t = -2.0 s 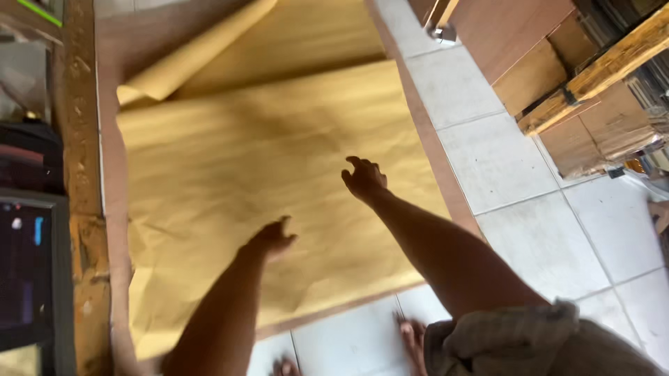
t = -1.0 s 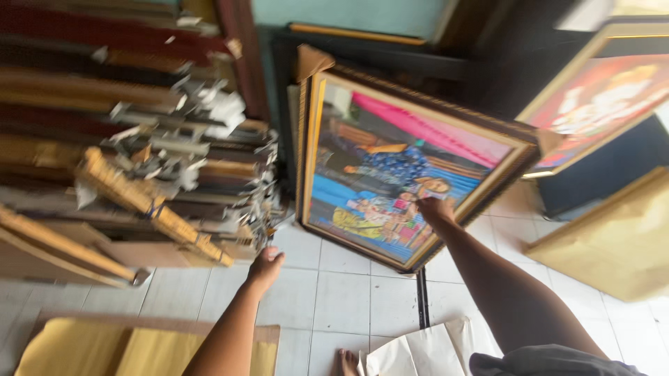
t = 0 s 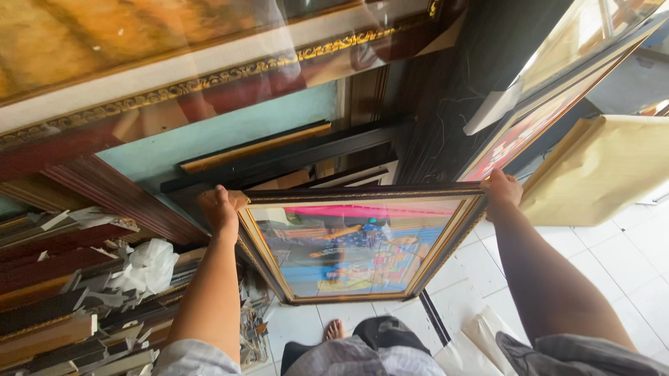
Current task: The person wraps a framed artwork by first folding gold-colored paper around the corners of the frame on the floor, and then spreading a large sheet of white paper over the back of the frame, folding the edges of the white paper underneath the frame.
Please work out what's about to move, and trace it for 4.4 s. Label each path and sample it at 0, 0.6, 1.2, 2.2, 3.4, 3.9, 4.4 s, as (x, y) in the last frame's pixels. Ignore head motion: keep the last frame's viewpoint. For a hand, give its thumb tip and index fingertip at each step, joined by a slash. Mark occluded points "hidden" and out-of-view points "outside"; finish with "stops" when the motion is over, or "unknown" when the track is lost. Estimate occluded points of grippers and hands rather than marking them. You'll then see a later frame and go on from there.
framed colorful painting: (358, 245) (356, 244) (361, 272) outside outside outside outside
left hand: (220, 185)/(209, 193) (218, 190)/(208, 198) (203, 234)/(212, 237) outside unknown
right hand: (489, 177)/(491, 180) (492, 178)/(487, 185) (515, 195)/(509, 204) (311, 325)/(304, 324) outside outside outside

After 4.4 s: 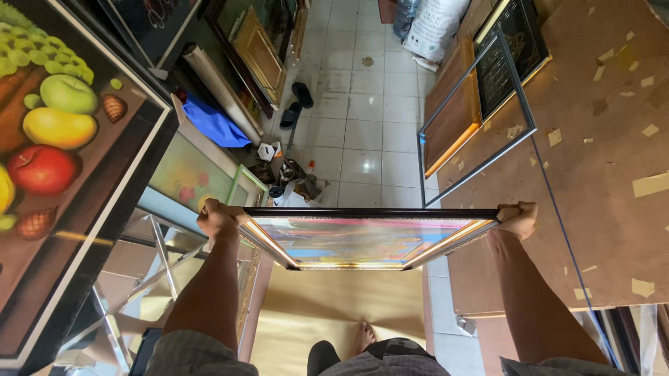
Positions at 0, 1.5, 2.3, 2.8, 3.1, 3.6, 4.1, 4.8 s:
framed colorful painting: (358, 240) (360, 331) outside (348, 364) (347, 370) outside outside outside
left hand: (213, 205)/(220, 210) outside/(305, 356) outside outside outside outside outside outside
right hand: (518, 205)/(511, 210) outside outside outside outside outside outside outside

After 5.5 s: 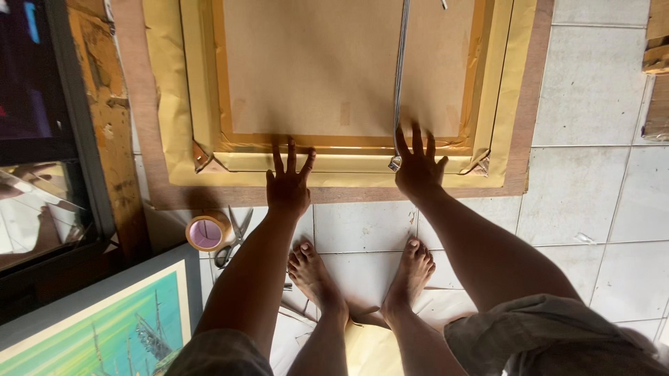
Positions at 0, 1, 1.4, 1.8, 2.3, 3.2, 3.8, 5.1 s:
left hand: (299, 188)/(312, 152) outside outside unknown
right hand: (404, 170)/(397, 130) outside outside outside outside unknown

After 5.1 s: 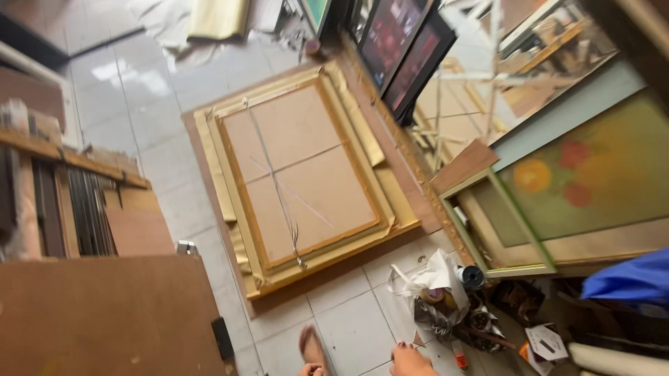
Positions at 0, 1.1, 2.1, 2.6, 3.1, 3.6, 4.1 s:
gold wrapping paper: (366, 141) (331, 266) (320, 279) (326, 285) (331, 282) stops
left hand: (322, 361)/(323, 362) (313, 276)/(306, 275) (309, 285)/(305, 281) (315, 296)/(314, 287) (258, 277)/(253, 281) (259, 284)/(253, 287) (266, 287)/(258, 288)

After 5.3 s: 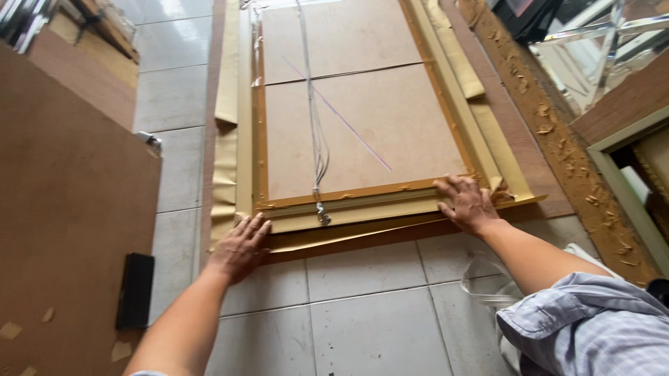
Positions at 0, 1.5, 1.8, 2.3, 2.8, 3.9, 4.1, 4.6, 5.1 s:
left hand: (266, 247)/(266, 220) (231, 250)/(231, 240) (219, 251)/(228, 241) (273, 257)/(271, 252) (222, 5)/(239, 51) outside outside outside outside
right hand: (442, 203)/(440, 182) (425, 221)/(429, 211) (442, 222)/(444, 219) (413, 181)/(411, 188) (337, 29)/(340, 62) outside outside outside outside

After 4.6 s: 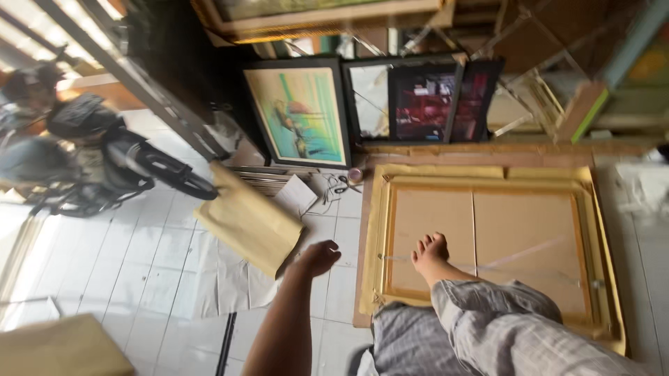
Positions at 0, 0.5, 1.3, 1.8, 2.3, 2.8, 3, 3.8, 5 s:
gold wrapping paper: (481, 172) (481, 172) (481, 172) (481, 172) (481, 172) (382, 236) (393, 230) (385, 230) (386, 247)
left hand: (341, 260)/(339, 253) (322, 221)/(327, 219) (366, 251)/(374, 248) (390, 241)/(400, 245) (360, 249)/(374, 246) (362, 243)/(373, 242) (382, 204)/(380, 194) (379, 212)/(385, 201) (400, 196)/(400, 183)
right hand: (437, 237)/(436, 240) (402, 234)/(403, 238) (394, 263)/(399, 266) (378, 253)/(394, 248) (381, 254)/(393, 247) (399, 258)/(400, 257) (389, 247)/(384, 242) (392, 250)/(385, 241) (394, 312)/(396, 321)

